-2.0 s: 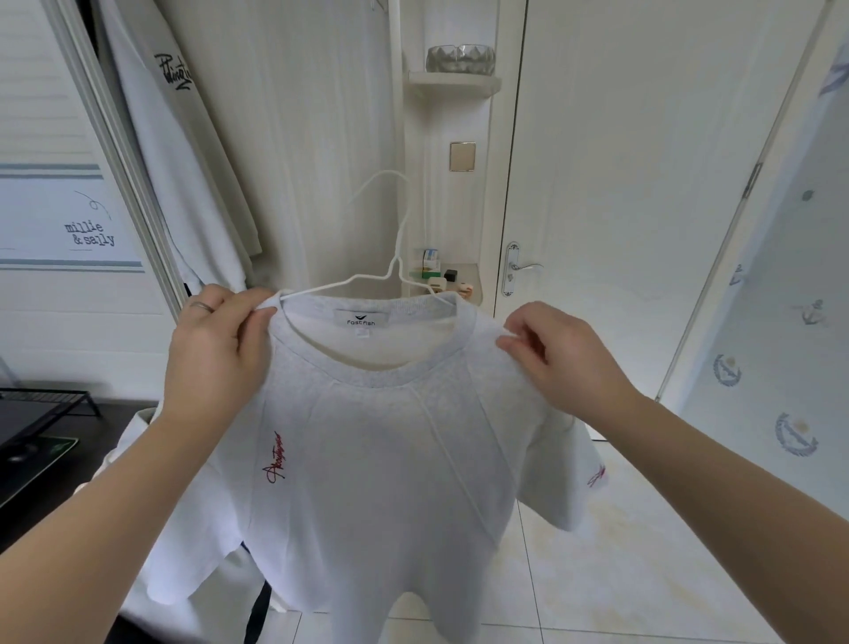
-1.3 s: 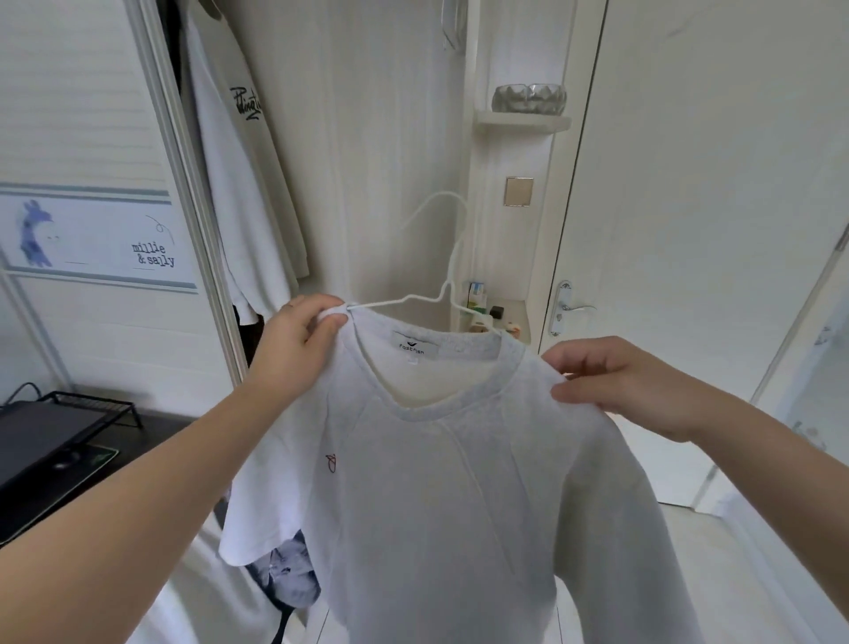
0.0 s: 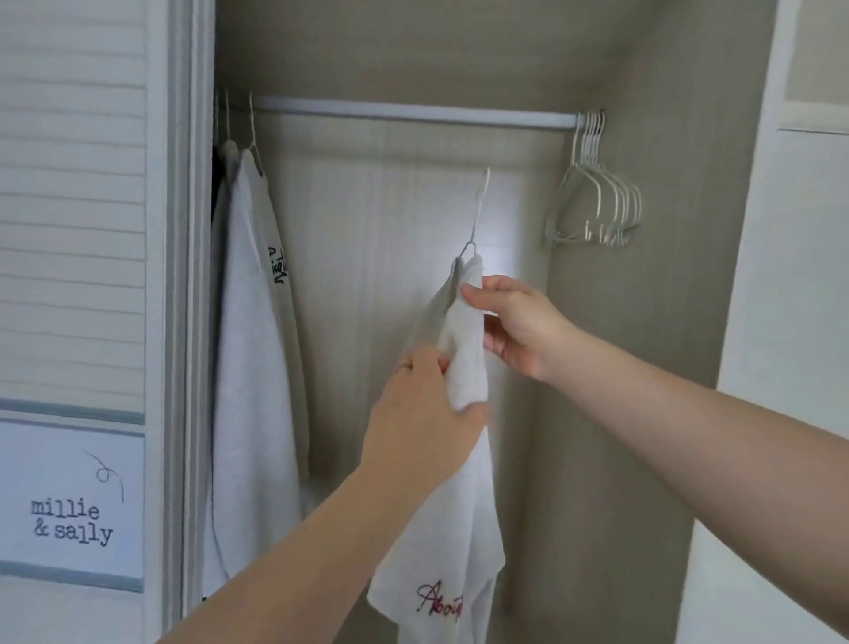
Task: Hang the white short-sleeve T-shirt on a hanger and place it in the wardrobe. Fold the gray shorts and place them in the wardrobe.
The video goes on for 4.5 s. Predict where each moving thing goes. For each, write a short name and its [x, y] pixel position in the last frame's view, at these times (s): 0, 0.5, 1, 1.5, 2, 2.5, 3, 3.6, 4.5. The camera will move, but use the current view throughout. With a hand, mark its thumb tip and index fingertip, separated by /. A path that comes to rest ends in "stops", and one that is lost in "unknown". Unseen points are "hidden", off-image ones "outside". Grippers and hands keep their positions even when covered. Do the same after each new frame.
white short-sleeve T-shirt: [454, 491] [412, 340] [392, 304] [383, 310] [332, 300] [278, 288] [321, 299] hidden hidden
white wire hanger: [472, 239] [448, 164] [425, 156] [424, 158] [335, 149] [285, 148] [318, 143] hidden hidden
left hand: [486, 400]/[450, 371] [388, 273]/[383, 277] [372, 251]/[366, 255] [357, 268]/[349, 264] [286, 264]/[285, 262] [233, 259]/[233, 262] [185, 259]/[153, 207] unknown
right hand: [460, 292]/[464, 292] [434, 198]/[439, 195] [416, 188]/[416, 187] [405, 203]/[412, 216] [340, 198]/[334, 202] [258, 189]/[259, 194] [236, 173]/[238, 130] unknown

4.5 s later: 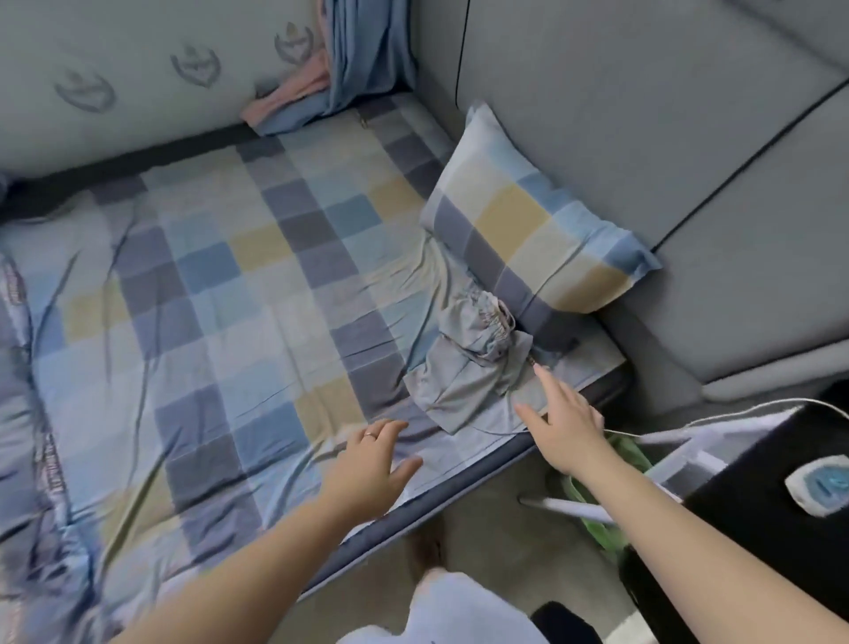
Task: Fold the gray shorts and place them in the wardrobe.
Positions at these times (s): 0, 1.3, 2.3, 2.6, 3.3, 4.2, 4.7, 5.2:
gray drawstring shorts: [467, 359] [472, 335] [261, 421] [113, 425] [183, 452] [175, 444] [233, 480] [176, 453]
left hand: [419, 452]/[406, 419] [496, 370]/[484, 340] [174, 366]/[183, 364] [30, 401]/[33, 378] [22, 420]/[41, 388] [3, 453]/[19, 420] [138, 453]/[137, 447] outside
right hand: [518, 398]/[535, 363] [475, 314]/[490, 325] [270, 333]/[263, 334] [34, 347]/[70, 352] [197, 300]/[186, 296] [207, 364]/[212, 393] [208, 440]/[191, 350] [241, 356]/[232, 360]

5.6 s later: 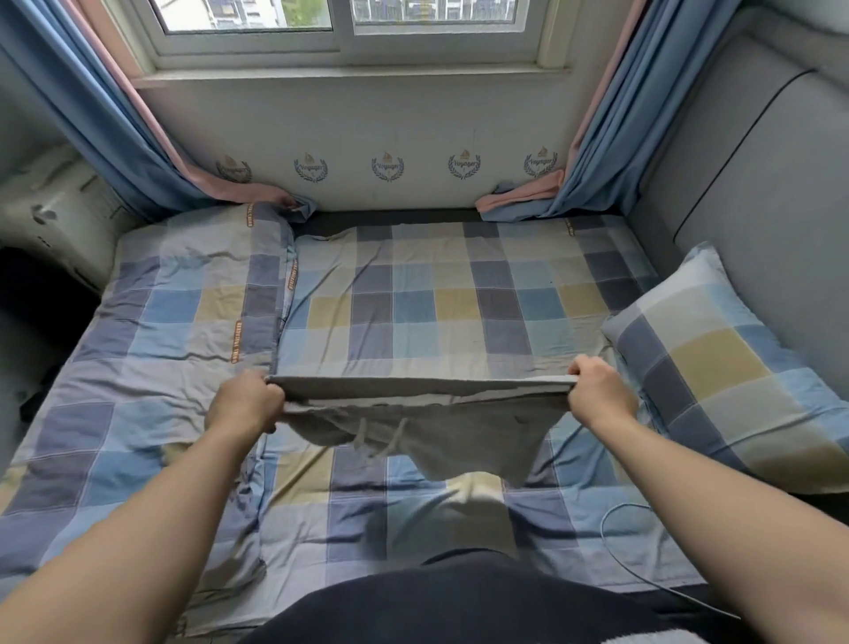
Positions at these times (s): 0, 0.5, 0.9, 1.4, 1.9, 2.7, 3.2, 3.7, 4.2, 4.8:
gray drawstring shorts: [427, 425] [416, 444] [420, 446] [415, 391] [412, 257] outside outside outside outside outside
left hand: [265, 399]/[272, 401] [298, 429]/[299, 429] [258, 435]/[262, 450] [246, 361]/[255, 348] [189, 136]/[204, 115] outside outside outside outside outside
right hand: [587, 388]/[571, 382] [525, 373]/[518, 367] [581, 372]/[561, 364] [591, 304]/[567, 296] [628, 99]/[597, 86] outside outside outside outside outside

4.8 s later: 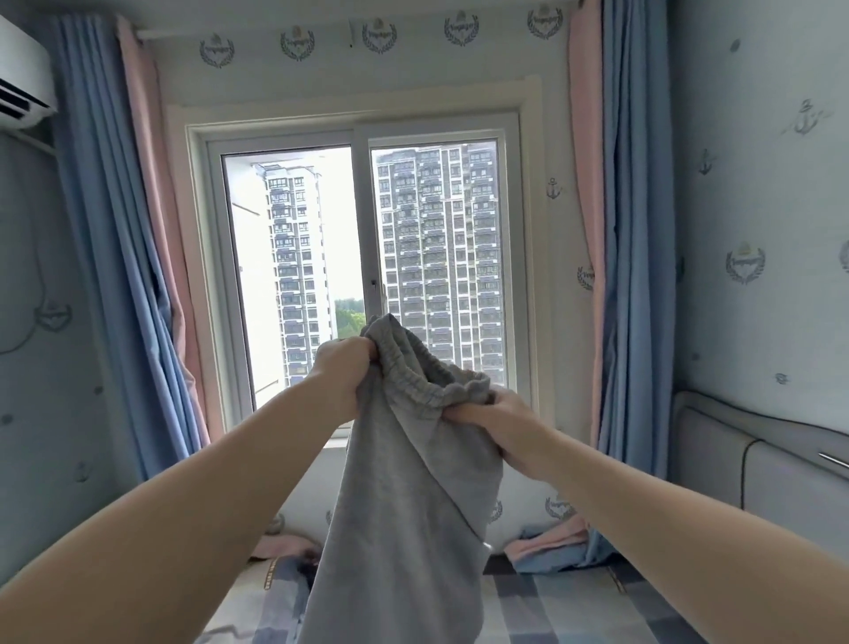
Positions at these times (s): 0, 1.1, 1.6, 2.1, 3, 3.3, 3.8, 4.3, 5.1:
gray drawstring shorts: [411, 491] [465, 638] outside outside outside outside outside outside hidden
left hand: [379, 361]/[386, 357] [422, 556]/[412, 535] outside outside outside outside outside outside outside
right hand: [442, 417]/[445, 401] [483, 538]/[479, 524] outside outside outside outside outside outside unknown

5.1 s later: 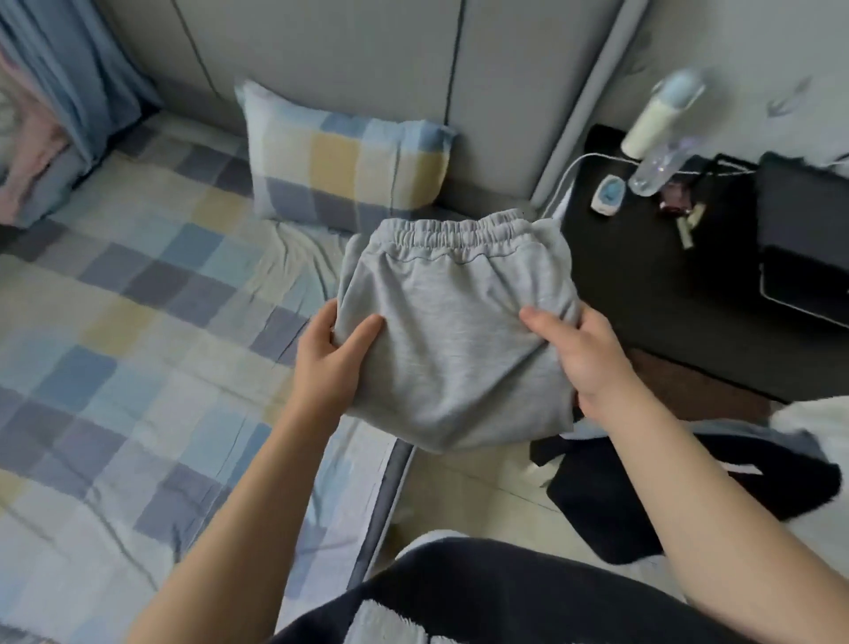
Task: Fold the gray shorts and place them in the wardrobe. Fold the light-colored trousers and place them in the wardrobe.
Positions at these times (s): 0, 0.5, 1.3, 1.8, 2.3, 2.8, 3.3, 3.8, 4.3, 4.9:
gray drawstring shorts: [455, 332] outside outside outside outside outside outside stops
light-colored trousers: [812, 491] [812, 491] [812, 491] [812, 491] [812, 491] [812, 491] [812, 491] [812, 491] [812, 491] outside
left hand: [377, 315]/[371, 317] outside outside outside outside outside outside outside outside outside
right hand: [522, 310]/[520, 299] outside outside outside outside outside outside outside outside outside

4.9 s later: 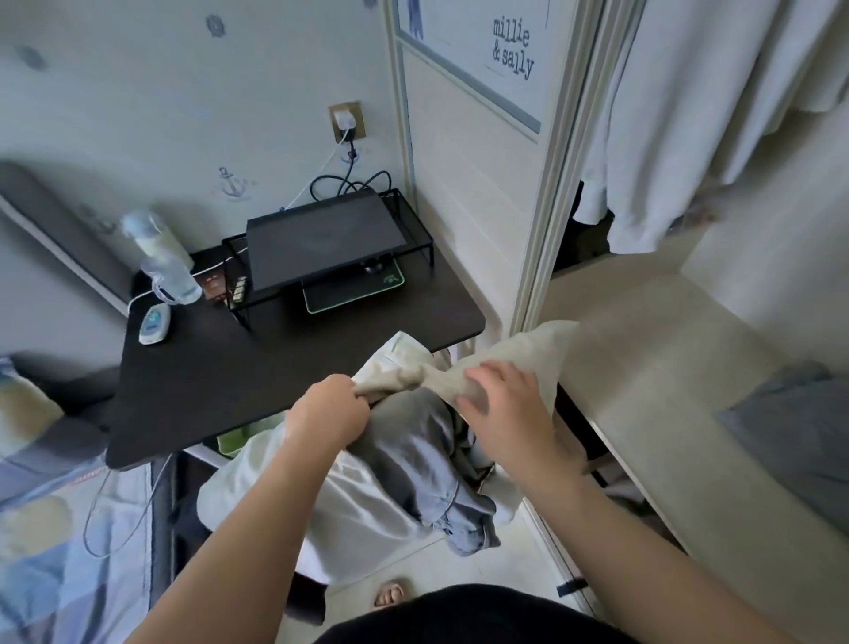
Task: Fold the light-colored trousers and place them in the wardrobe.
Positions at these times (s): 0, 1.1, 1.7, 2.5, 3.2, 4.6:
light-colored trousers: [371, 458] [295, 391] outside outside outside outside
left hand: [354, 398]/[354, 405] outside/[45, 389] unknown
right hand: [460, 401]/[466, 379] [358, 311]/[309, 286] unknown

